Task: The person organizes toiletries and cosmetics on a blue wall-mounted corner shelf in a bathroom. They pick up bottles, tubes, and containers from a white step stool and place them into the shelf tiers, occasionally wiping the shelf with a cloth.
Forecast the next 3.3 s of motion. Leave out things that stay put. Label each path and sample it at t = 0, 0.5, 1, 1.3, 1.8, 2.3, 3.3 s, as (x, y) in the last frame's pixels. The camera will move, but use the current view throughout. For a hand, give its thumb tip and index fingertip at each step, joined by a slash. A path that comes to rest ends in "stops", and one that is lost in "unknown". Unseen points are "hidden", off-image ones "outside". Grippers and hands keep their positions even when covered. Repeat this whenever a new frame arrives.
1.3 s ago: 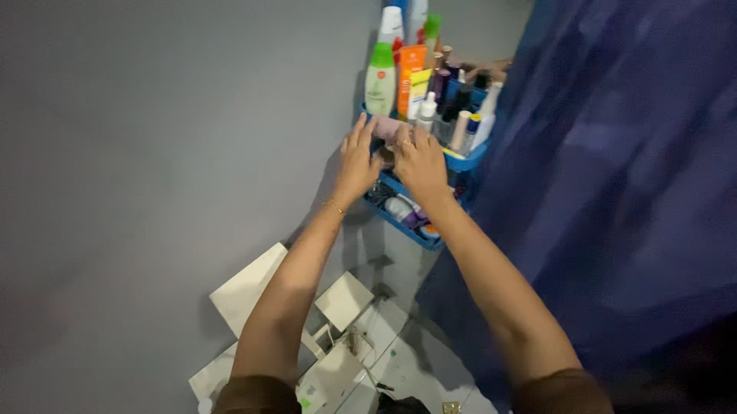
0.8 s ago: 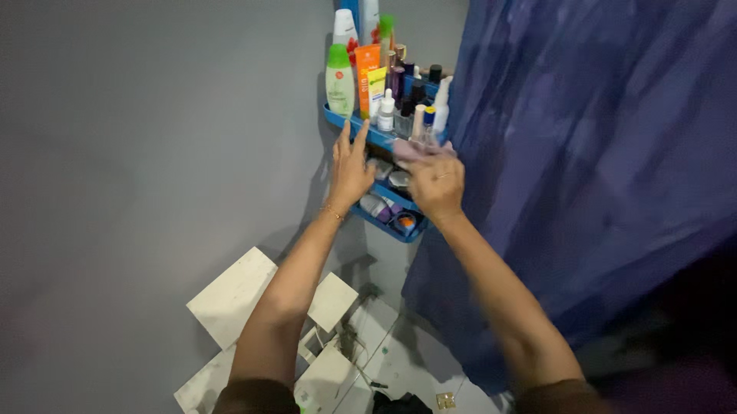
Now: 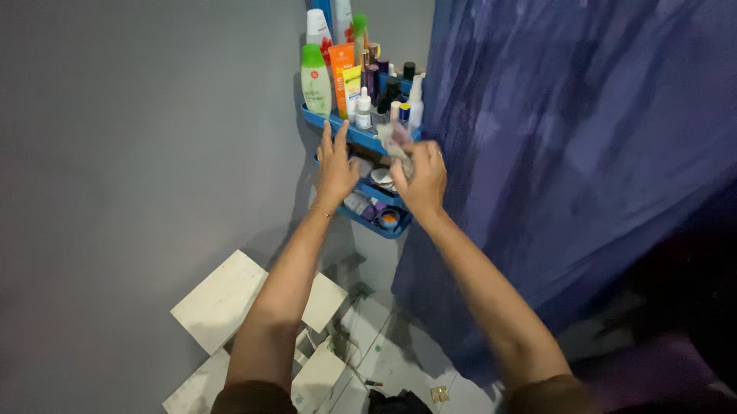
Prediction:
grey-pink wiping cloth: (395, 143) (373, 117) (376, 93) (364, 109) (346, 134) (356, 156) (341, 197)
left hand: (356, 164)/(344, 121) (357, 165)/(348, 121) (353, 170)/(349, 122) (353, 170)/(349, 121) (346, 156)/(346, 141) (354, 173)/(355, 159) (310, 170)/(315, 188)
right hand: (397, 162)/(405, 147) (376, 137)/(372, 115) (376, 111)/(379, 96) (370, 120)/(374, 110) (349, 152)/(353, 141) (366, 154)/(366, 146) (355, 192)/(364, 189)

